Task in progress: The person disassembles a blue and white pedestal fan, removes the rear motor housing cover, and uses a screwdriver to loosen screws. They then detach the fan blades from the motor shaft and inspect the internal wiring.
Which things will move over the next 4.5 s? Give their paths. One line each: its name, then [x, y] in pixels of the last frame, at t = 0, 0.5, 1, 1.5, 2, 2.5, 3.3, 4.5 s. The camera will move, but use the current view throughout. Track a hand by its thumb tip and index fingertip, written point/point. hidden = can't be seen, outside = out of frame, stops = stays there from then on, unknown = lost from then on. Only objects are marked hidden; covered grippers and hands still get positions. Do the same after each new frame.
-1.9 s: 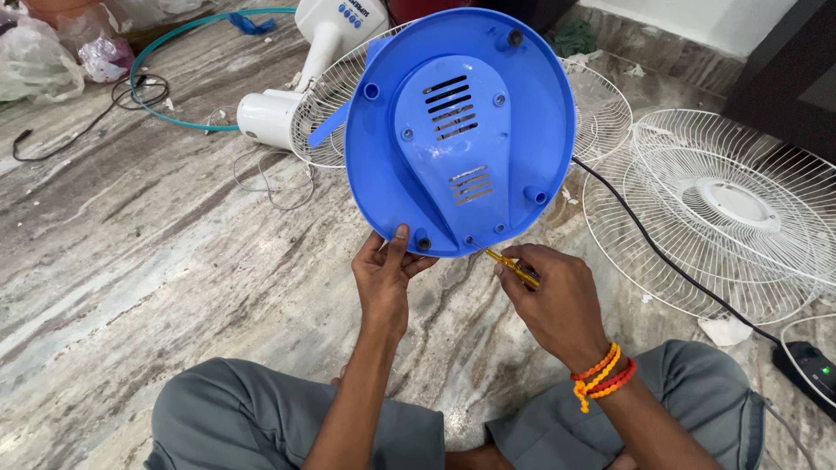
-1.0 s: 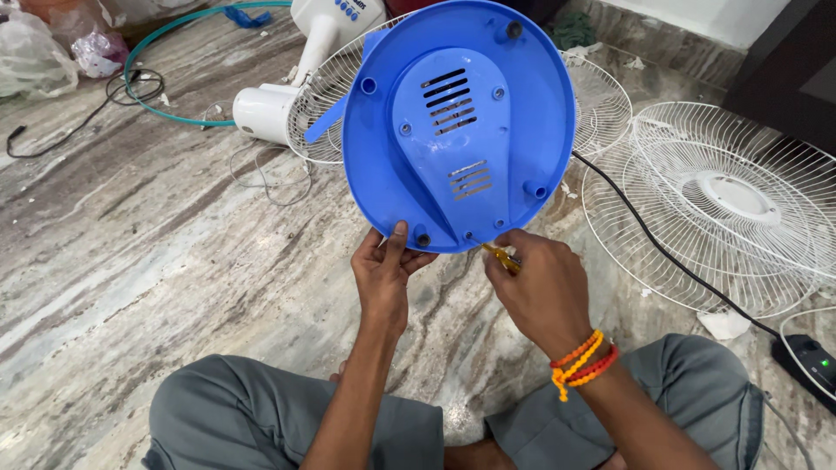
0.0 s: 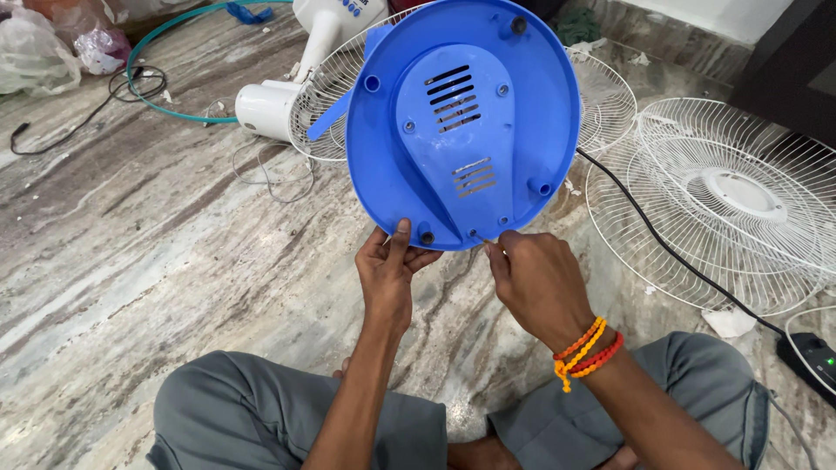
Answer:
right hand: [490, 246]/[507, 265] [496, 257]/[509, 264] [499, 245]/[513, 262] [501, 260]/[517, 271] [503, 272]/[512, 266] [500, 249]/[516, 269] [515, 267]/[515, 258] [502, 252]/[499, 250]

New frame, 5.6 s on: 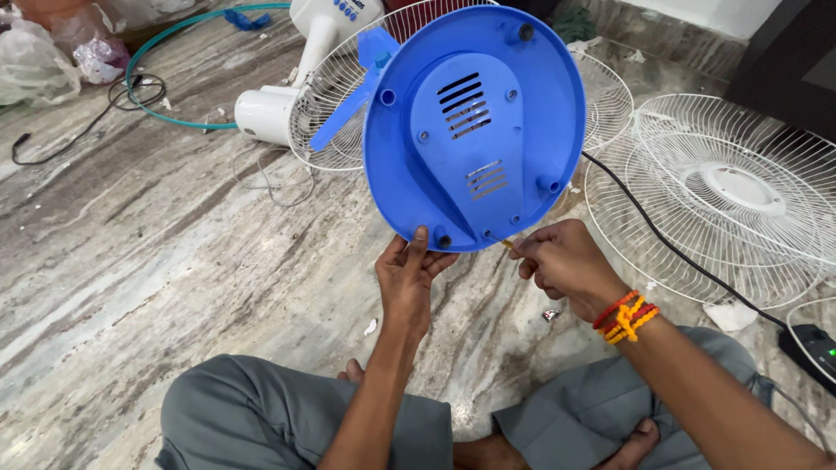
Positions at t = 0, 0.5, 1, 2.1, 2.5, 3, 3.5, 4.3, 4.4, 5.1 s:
right hand: [522, 250]/[515, 261] [510, 252]/[517, 267] [531, 278]/[525, 264] [514, 253]/[518, 264] [521, 273]/[522, 272] [514, 258]/[511, 259] [525, 252]/[516, 261] [521, 272]/[523, 263] [513, 263]/[520, 263] [516, 258]/[511, 251]

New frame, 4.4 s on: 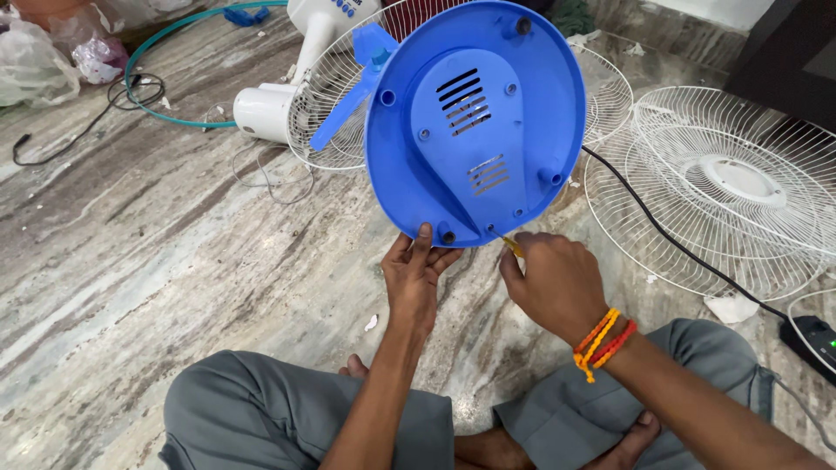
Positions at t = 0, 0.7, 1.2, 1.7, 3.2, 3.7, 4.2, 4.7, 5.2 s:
right hand: [512, 255]/[520, 255] [516, 250]/[511, 244] [527, 279]/[517, 247] [515, 248]/[506, 263] [508, 259]/[514, 257] [521, 241]/[501, 257] [504, 250]/[511, 269] [517, 252]/[505, 263] [517, 248]/[507, 268]

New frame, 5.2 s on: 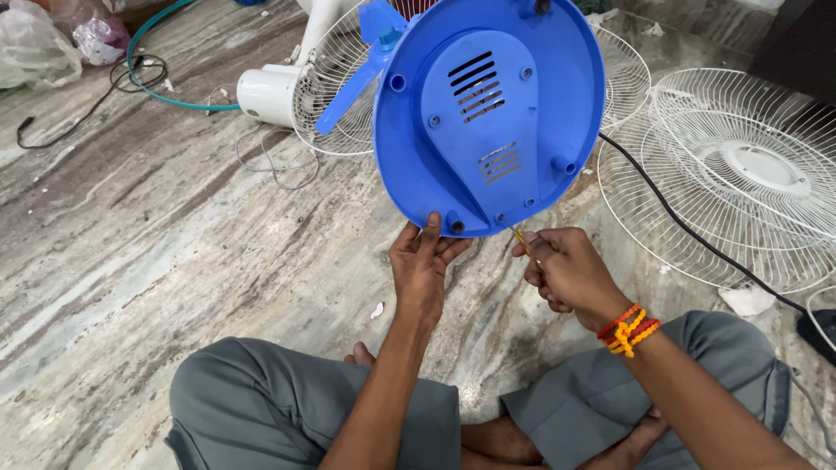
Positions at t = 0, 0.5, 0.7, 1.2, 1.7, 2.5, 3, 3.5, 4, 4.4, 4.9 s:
left hand: [432, 216]/[447, 210] [434, 217]/[447, 212] [435, 218]/[447, 213] [435, 218]/[450, 214] [433, 219]/[449, 214] [441, 226]/[448, 219] stops
right hand: [529, 237]/[518, 258] [532, 235]/[518, 251] [527, 226]/[518, 246] [529, 243]/[519, 250] [532, 257]/[535, 253] [529, 241]/[518, 250] [527, 257]/[532, 259] [522, 240]/[536, 248] [526, 252]/[530, 258] [528, 262]/[530, 249] [539, 249]/[532, 241]

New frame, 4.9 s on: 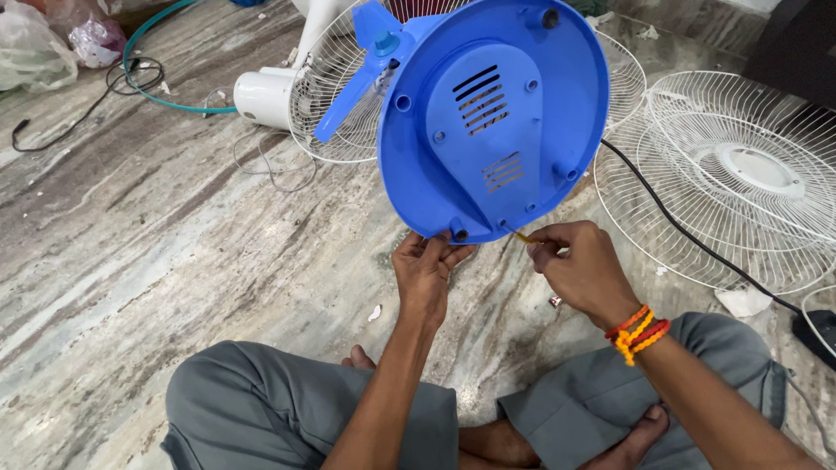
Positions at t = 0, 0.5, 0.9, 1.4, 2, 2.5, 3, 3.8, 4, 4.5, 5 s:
right hand: [538, 250]/[531, 242] [545, 263]/[526, 236] [525, 246]/[536, 256] [527, 249]/[530, 249] [540, 246]/[530, 255] [527, 248]/[532, 251] [530, 240]/[545, 261] [518, 247]/[545, 258] [529, 239]/[546, 260] [522, 248]/[539, 247] [526, 246]/[542, 253]

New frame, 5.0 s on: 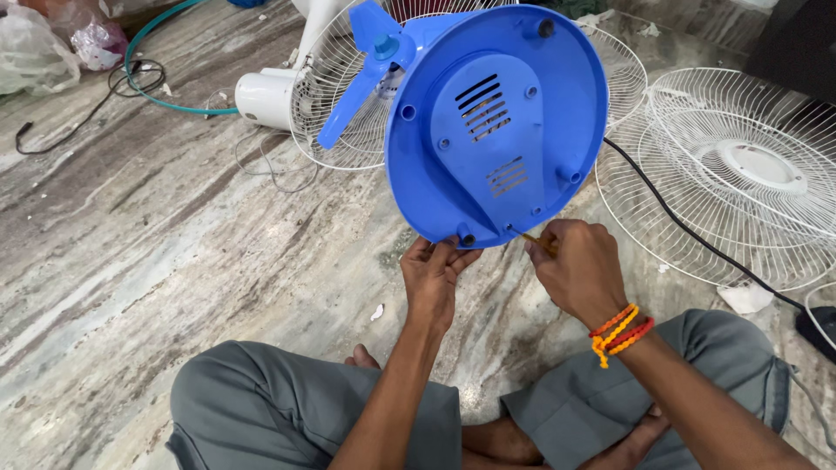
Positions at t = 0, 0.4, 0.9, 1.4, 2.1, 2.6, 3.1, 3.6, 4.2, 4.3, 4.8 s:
right hand: [529, 246]/[545, 253] [529, 241]/[545, 256] [531, 247]/[536, 238] [531, 245]/[541, 255] [535, 243]/[543, 257] [528, 245]/[536, 236] [534, 246]/[539, 242] [536, 242]/[543, 252] [535, 240]/[543, 244] [535, 241]/[541, 242] [537, 239]/[547, 249]

